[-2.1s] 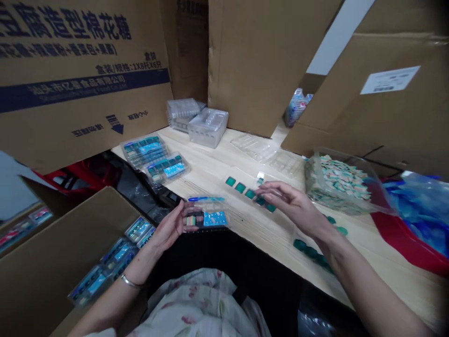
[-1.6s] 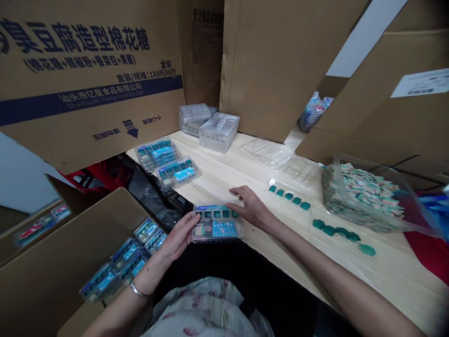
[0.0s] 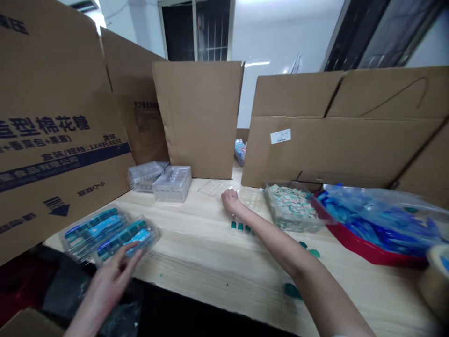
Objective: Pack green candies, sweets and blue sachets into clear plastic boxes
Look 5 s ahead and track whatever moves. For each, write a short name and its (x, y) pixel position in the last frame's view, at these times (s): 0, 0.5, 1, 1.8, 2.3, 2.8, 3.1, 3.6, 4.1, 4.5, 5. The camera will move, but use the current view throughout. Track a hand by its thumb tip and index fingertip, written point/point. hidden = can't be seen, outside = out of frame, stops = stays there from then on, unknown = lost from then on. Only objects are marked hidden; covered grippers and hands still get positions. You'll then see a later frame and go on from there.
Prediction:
clear plastic compartment box: (126, 242) (137, 238) stops
clear tray of green candies: (123, 238) (132, 231) stops
clear plastic compartment box: (226, 191) (225, 188) (244, 226) (264, 227) (251, 209) (255, 229) (255, 229) (253, 232) stops
left hand: (142, 253)/(139, 246) (208, 216)/(205, 212) (226, 215)/(227, 203) (261, 225)/(256, 215) (247, 208)/(243, 202) (258, 222)/(245, 207) stops
right hand: (212, 189)/(213, 186) (234, 202)/(231, 205) (279, 240)/(276, 241) (302, 232)/(305, 223) (325, 208)/(318, 207) (313, 212)/(309, 212) (311, 212)/(307, 210) (311, 209)/(311, 209) (310, 210)/(310, 212) (303, 205)/(303, 206) (305, 208)/(300, 207)

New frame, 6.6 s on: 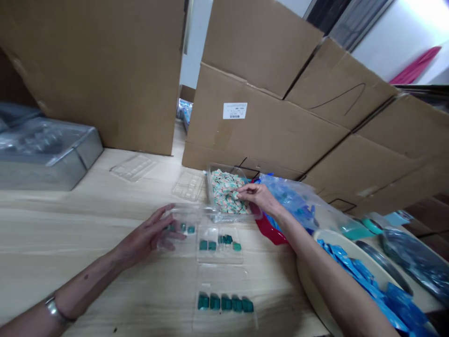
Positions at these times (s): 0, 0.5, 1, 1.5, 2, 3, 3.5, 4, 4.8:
clear plastic compartment box: (188, 229) (170, 233) (167, 236) (190, 237) (192, 234) (194, 237) (194, 237) (190, 240) (196, 243)
small white and green sachet: (235, 194) (172, 236) (170, 247) (171, 245) (174, 241) (173, 245) (173, 243) (172, 246) (175, 249)
left hand: (173, 217)/(176, 205) (172, 221)/(181, 219) (170, 223)/(178, 223) (172, 223)/(180, 220) (173, 223)/(181, 220) (175, 228)/(182, 221) (175, 227)/(182, 221) (176, 227)/(183, 223) (180, 234)/(187, 227)
right hand: (238, 195)/(238, 192) (175, 237)/(171, 235) (178, 240)/(168, 247) (209, 198)/(208, 202) (230, 197)/(229, 198) (275, 217)/(277, 216) (280, 220)/(277, 219) unknown

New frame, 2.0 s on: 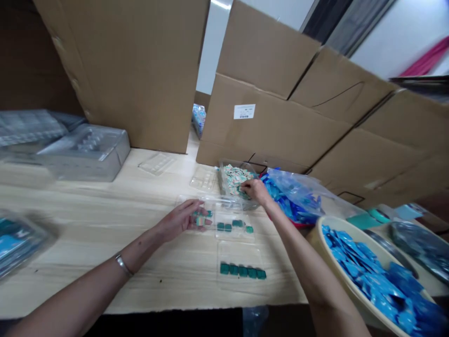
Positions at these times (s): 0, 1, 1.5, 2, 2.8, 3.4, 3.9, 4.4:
clear plastic compartment box: (214, 214) (217, 218) (216, 218) (213, 221) (219, 223) (227, 230) (223, 231) (223, 227)
small white and green sachet: (200, 220) (200, 223) (199, 222) (198, 224) (202, 226) (207, 233) (205, 234) (204, 230)
long blue stick sachet: hidden hidden hidden hidden (222, 207) (229, 213) (228, 214) (225, 209)
flat light blue sachet: hidden hidden hidden hidden hidden hidden (355, 250) (231, 233)
left hand: (199, 205)/(204, 204) (201, 209)/(205, 205) (201, 209)/(204, 206) (201, 209)/(205, 207) (206, 213)/(209, 210) (207, 217)/(212, 214) (207, 217)/(211, 215) (205, 214)/(210, 211)
right hand: (241, 189)/(240, 190) (283, 207)/(284, 207) (287, 210)/(284, 210) unknown

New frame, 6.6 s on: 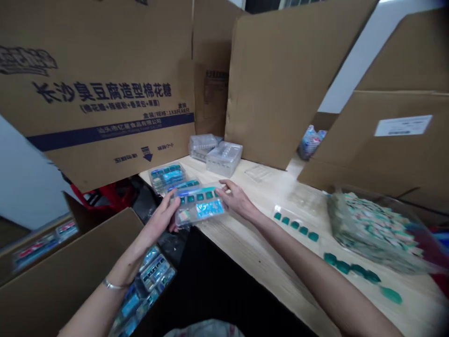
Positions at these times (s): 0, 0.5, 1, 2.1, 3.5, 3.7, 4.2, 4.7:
clear plastic compartment box: (199, 205) (186, 192) (182, 190) (182, 190) hidden hidden hidden hidden
clear tray of green candies: (199, 197) (185, 185) (182, 185) (182, 185) hidden hidden hidden hidden
clear plastic compartment box: (258, 173) (258, 173) (258, 173) (307, 228) (299, 247) (299, 247) (300, 247) (304, 248)
small white and green sachet: (184, 216) (176, 200) hidden hidden hidden hidden hidden hidden
long blue stick sachet: (196, 192) (182, 181) hidden hidden hidden hidden hidden hidden
flat light blue sachet: (209, 209) (192, 192) (191, 190) (191, 190) hidden hidden hidden hidden
left hand: (181, 200)/(178, 190) (171, 187)/(165, 184) (220, 188)/(217, 184) (309, 207)/(314, 217) (307, 225)/(308, 222) (306, 226)/(307, 223) (306, 225)/(309, 223) (310, 225)/(313, 223)
right hand: (218, 189)/(218, 183) (194, 176)/(197, 179) (243, 206)/(248, 213) (397, 259)/(390, 239) unknown

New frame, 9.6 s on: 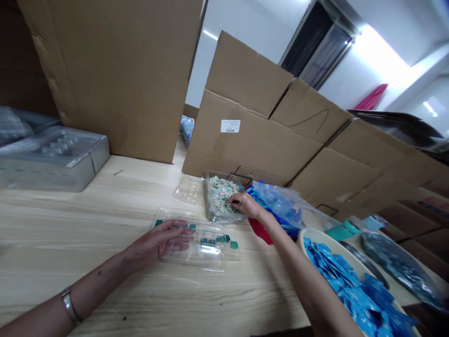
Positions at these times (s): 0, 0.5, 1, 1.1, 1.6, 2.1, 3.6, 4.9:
clear plastic compartment box: (193, 244) (194, 245) (195, 240) (195, 239) (186, 240) (182, 245) (197, 242) (198, 245)
small white and green sachet: hidden hidden (228, 203) (228, 200) (179, 239) (177, 256) (181, 249) (179, 253)
right hand: (232, 204)/(228, 205) (230, 208)/(227, 210) (230, 204)/(227, 206) (230, 201)/(228, 201) (185, 238)/(182, 236) (178, 251)/(172, 257) (223, 202)/(225, 202) (275, 224)/(271, 220)

